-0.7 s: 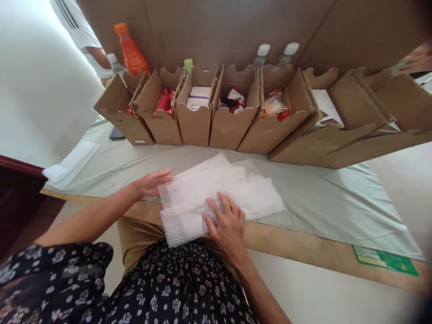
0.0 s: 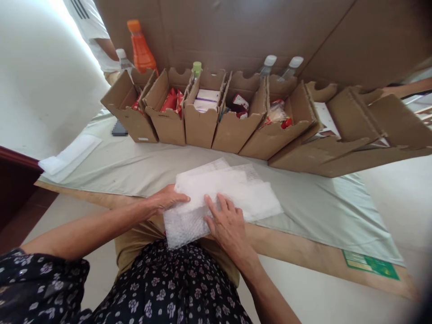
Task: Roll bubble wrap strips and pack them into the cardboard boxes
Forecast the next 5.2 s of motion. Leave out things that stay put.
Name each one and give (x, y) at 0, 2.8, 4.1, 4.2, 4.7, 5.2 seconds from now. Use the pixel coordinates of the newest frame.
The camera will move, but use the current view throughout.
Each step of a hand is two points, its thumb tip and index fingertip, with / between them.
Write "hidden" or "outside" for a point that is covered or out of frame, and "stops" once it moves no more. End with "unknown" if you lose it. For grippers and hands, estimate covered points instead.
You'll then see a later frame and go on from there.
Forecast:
stack of bubble wrap strips: (221, 196) hidden (85, 153) stops
right hand: (209, 214)/(205, 196) (214, 188)/(211, 184) (203, 204)/(202, 194) (203, 204)/(202, 194) (201, 209)/(201, 199) (202, 211)/(201, 201)

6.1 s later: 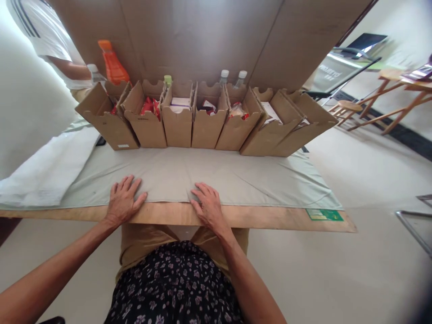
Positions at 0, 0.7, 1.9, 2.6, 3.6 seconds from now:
cardboard file box with white carton: (304, 124) (304, 124) (304, 124) (304, 124) (309, 149)
right hand: (193, 199)/(190, 193) (194, 199)/(190, 192) (194, 199)/(190, 193) (194, 199)/(191, 193) (312, 152)/(317, 156)

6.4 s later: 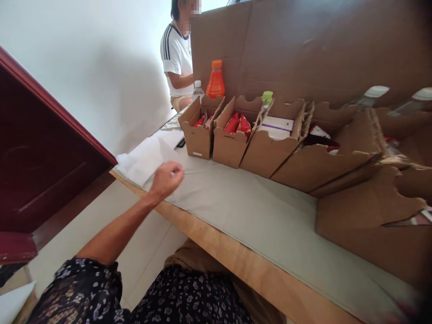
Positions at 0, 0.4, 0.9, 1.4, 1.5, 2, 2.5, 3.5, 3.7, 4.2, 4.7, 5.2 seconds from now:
small bubble wrap strip: (162, 159) (241, 216) (236, 215) (226, 220) (226, 222) (214, 215) (165, 173) (157, 170) stops
long bubble wrap strip: hidden hidden hidden hidden hidden (142, 165) (121, 127) (292, 232) (304, 249) (265, 249) (264, 246) (255, 261)
left hand: (179, 171)/(181, 172) (256, 234)/(255, 232) (192, 194)/(193, 193) (172, 171)/(171, 164) (161, 164)/(161, 161) (154, 145)/(153, 146) (109, 124)/(113, 127) (243, 245)/(234, 208) (268, 256)/(265, 229) (253, 241)/(248, 223) (253, 243)/(254, 232) (249, 241)/(253, 235)

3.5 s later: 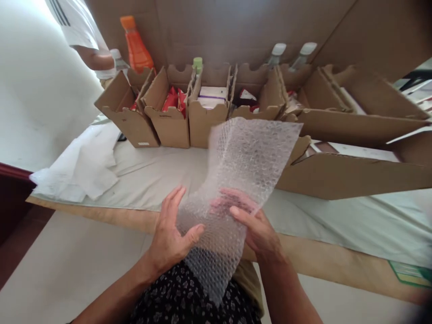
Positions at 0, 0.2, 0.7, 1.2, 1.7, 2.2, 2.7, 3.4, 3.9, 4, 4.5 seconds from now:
long bubble wrap strip: (233, 193) (240, 206) (220, 215) (218, 213) (211, 230) (213, 205) (213, 202) (210, 204) (209, 209) (208, 209) (213, 219)
left hand: (198, 221)/(184, 189) (215, 225)/(214, 199) (207, 213)/(205, 197) (208, 215)/(209, 204) (204, 215)/(208, 207) (190, 228)/(193, 214) (200, 239)/(209, 227) (200, 222)/(205, 214) (200, 218)/(201, 212) (198, 216)/(199, 209) (208, 225)/(209, 214)
right hand: (229, 207)/(220, 193) (231, 226)/(216, 206) (253, 206)/(252, 197) (245, 257)/(255, 244) (229, 251)/(224, 244) (221, 222)/(231, 199) (225, 240)/(221, 228) (225, 232)/(219, 226) (221, 228)/(216, 219) (219, 227)/(213, 221) (219, 234)/(214, 229)

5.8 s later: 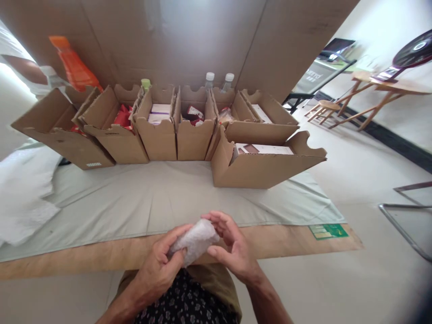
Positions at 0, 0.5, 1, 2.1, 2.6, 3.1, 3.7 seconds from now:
long bubble wrap strip: (195, 240) (310, 154) (237, 138) hidden (230, 150) hidden hidden
cardboard file box with white carton: (263, 160) (263, 160) (263, 160) (257, 159) (262, 161) (288, 163) (317, 165)
left hand: (185, 249)/(196, 229) (178, 239)/(181, 222) (175, 239)/(184, 234) (173, 236)/(182, 230) (229, 189)/(220, 160) (299, 274)/(299, 232) (182, 227)/(188, 217)
right hand: (206, 246)/(205, 218) (309, 154)/(313, 138) (236, 140)/(240, 141) (299, 140)/(293, 143) (285, 179)/(290, 169) unknown

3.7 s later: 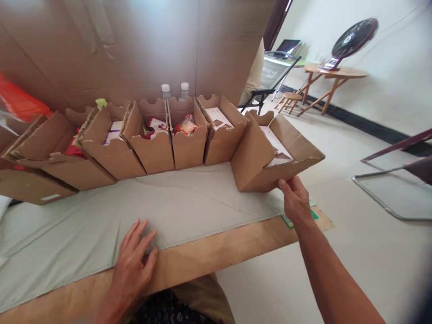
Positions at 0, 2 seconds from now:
cardboard file box with white carton: (271, 156) (243, 121)
left hand: (152, 246)/(158, 234) (171, 242)/(172, 216)

